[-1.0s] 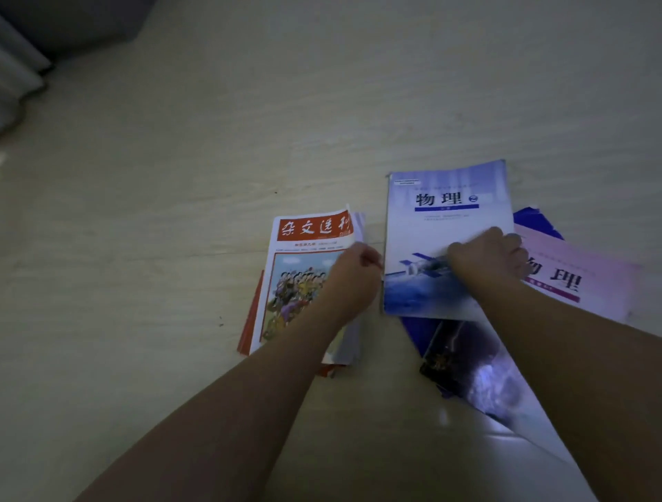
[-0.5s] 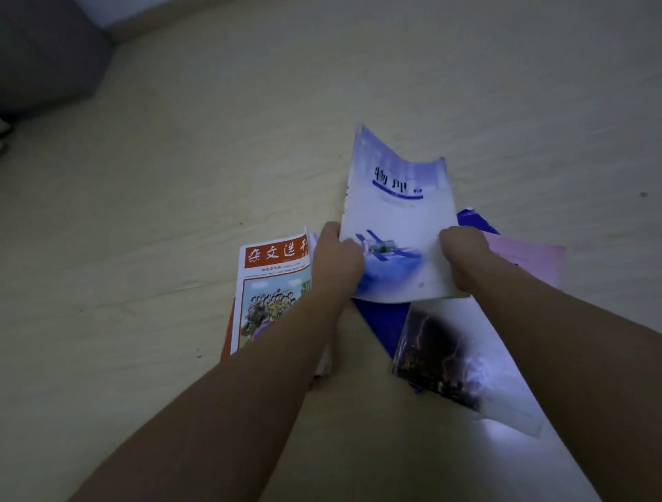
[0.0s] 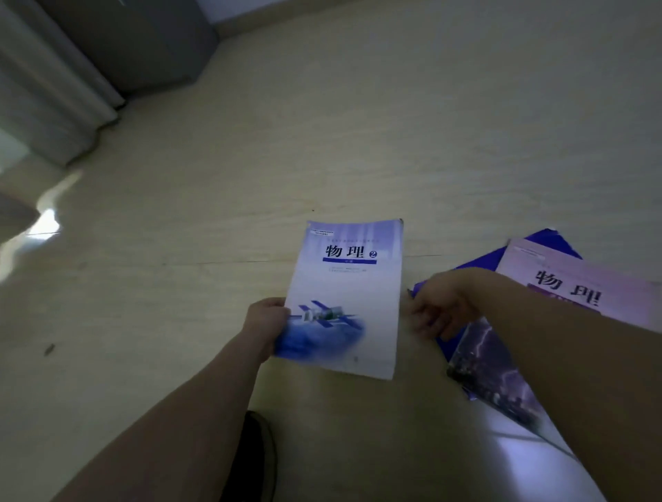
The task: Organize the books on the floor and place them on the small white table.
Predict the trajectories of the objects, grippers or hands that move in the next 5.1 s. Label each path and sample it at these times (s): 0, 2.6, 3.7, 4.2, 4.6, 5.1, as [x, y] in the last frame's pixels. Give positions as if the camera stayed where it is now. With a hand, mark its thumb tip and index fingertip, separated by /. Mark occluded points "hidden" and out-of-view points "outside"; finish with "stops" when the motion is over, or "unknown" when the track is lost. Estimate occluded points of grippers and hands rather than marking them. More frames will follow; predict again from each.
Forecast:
grey and blue math textbook: [486, 264] [354, 274] [344, 302] [310, 296] outside hidden
left hand: [287, 317]/[293, 306] [303, 279]/[307, 290] [323, 298]/[326, 302] [283, 278]/[293, 286] outside unknown
right hand: [411, 315]/[410, 326] [395, 258]/[398, 262] [361, 274]/[371, 285] [335, 260]/[342, 272] outside unknown

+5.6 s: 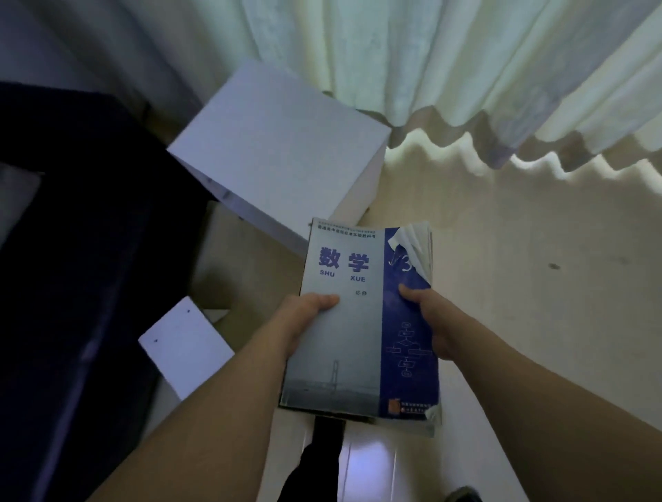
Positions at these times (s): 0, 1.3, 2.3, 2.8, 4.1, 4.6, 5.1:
grey and blue math textbook: [364, 318] [227, 99] [222, 94] [222, 94] hidden hidden hidden
left hand: [340, 297]/[335, 301] [211, 78]/[208, 82] [182, 167]/[164, 157] [187, 330]/[165, 321] outside outside outside
right hand: [394, 284]/[391, 297] [246, 100]/[248, 114] [238, 155]/[248, 148] [240, 287]/[246, 287] outside outside outside

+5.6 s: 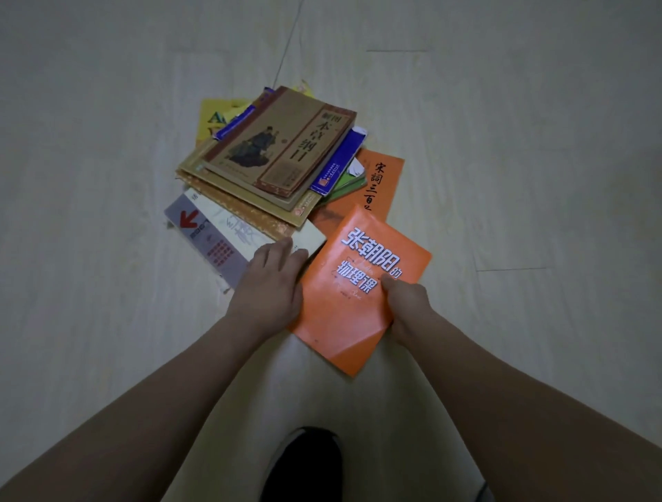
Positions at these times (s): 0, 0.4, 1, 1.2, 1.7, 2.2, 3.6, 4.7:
orange book with bold white title: [357, 290] [433, 302] [385, 362] stops
white and grey book with red arrow: [233, 238] [243, 235] [254, 273] [294, 321] [437, 276] [433, 297] [433, 297] hidden
orange poetry book with black calligraphy: [364, 191] [364, 191] [364, 191] [364, 191] [364, 191] [353, 213] [443, 290] [444, 279]
brown herbal medicine book: [281, 143] [281, 143] [281, 143] [281, 143] [281, 143] [281, 143] [281, 143] [304, 168]
left hand: [302, 279]/[304, 251] [285, 289]/[258, 245] [290, 323]/[271, 297] [254, 317]/[230, 310] [408, 260]/[399, 229] [336, 258]/[343, 243] [410, 274]/[403, 262] [299, 209]/[247, 177]
right hand: [379, 275]/[387, 285] [455, 281]/[471, 284] [297, 283]/[300, 279] [344, 335]/[328, 336] [467, 347]/[455, 343] [389, 205]/[394, 192] [465, 307]/[476, 299] [330, 198]/[332, 201]

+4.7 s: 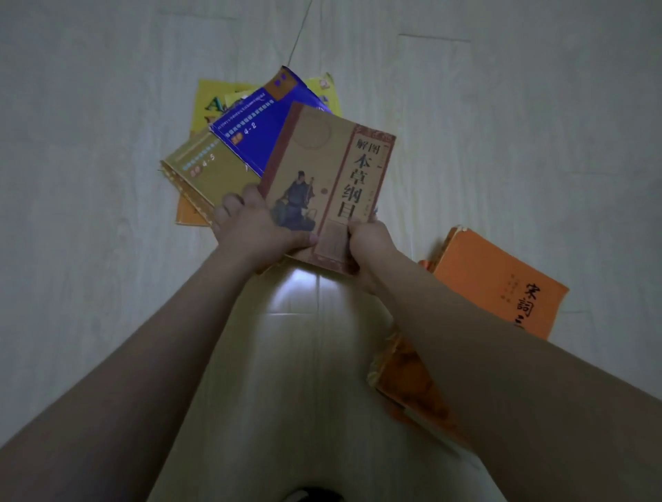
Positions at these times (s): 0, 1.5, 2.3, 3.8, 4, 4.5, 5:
brown herbal medicine book: [326, 186] [459, 359] [459, 359] hidden hidden hidden hidden
dark blue math booklet: [264, 122] [291, 148] [311, 219] [460, 367] stops
tan math booklet: [212, 171] [249, 194] [260, 215] hidden hidden hidden hidden
ochre math booklet with green corner: [188, 194] [188, 194] [188, 194] [302, 152] [435, 205] [476, 343] [460, 365]
light green English textbook 7: [319, 93] [319, 93] [319, 93] [319, 93] [319, 93] [319, 93] [295, 157]
left hand: [314, 233]/[253, 187] [279, 225]/[194, 174] [269, 226]/[255, 194] [276, 209]/[279, 204] [370, 241]/[370, 239] [407, 300]/[395, 313] [274, 210]/[249, 206]
right hand: [350, 218]/[350, 218] [319, 178]/[360, 142] [336, 213]/[352, 211] [351, 147]/[349, 174] [477, 169]/[453, 181] [498, 249]/[508, 217] [335, 195]/[356, 184]

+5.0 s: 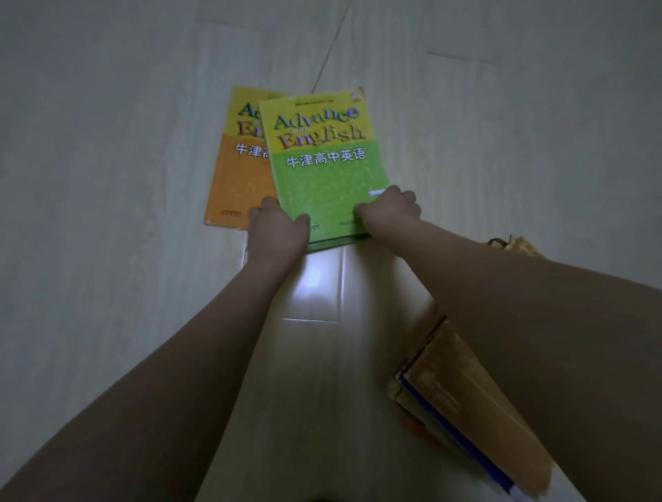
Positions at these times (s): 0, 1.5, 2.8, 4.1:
light green English textbook 7: [324, 166] [495, 371] [495, 371] hidden
dark green English textbook 8: [336, 243] [330, 177] [533, 371] [518, 401]
orange and yellow English textbook 5: [240, 160] [240, 160] [240, 160] [479, 196]
left hand: [301, 216]/[275, 210] [307, 229]/[277, 214] [466, 324]/[453, 323] [381, 282]/[397, 239]
right hand: [361, 205]/[380, 195] [362, 214]/[384, 201] [523, 287]/[557, 263] [525, 216]/[522, 226]

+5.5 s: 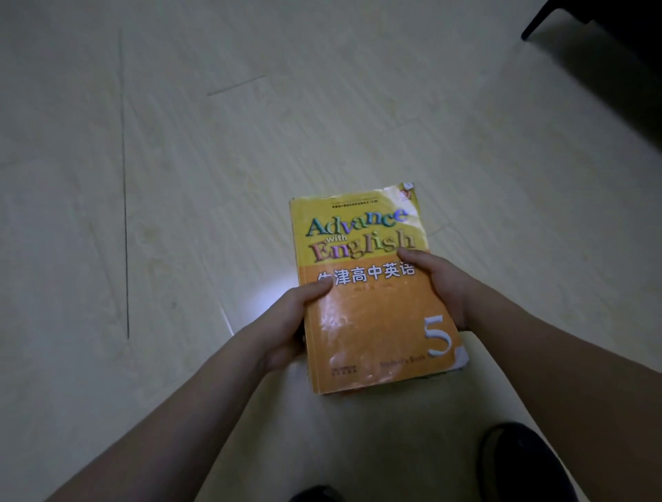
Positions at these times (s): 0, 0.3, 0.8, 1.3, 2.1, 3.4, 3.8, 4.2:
orange book with bold white title: hidden hidden hidden hidden hidden [540, 456] outside outside
white and grey book with red arrow: hidden hidden hidden hidden hidden [604, 484] outside hidden
dark green English textbook 8: hidden hidden hidden hidden [382, 380] outside outside hidden
orange and yellow English textbook 5: [372, 288] [373, 286] [363, 282] [363, 285] [371, 280] outside hidden hidden
left hand: [335, 282]/[350, 291] [335, 266]/[352, 278] [326, 264]/[347, 272] [336, 295]/[330, 281] [325, 269]/[351, 279] outside outside unknown
right hand: [396, 251]/[382, 268] [404, 243]/[383, 260] [386, 238]/[370, 256] [389, 243]/[369, 267] [400, 235]/[376, 263] outside outside unknown

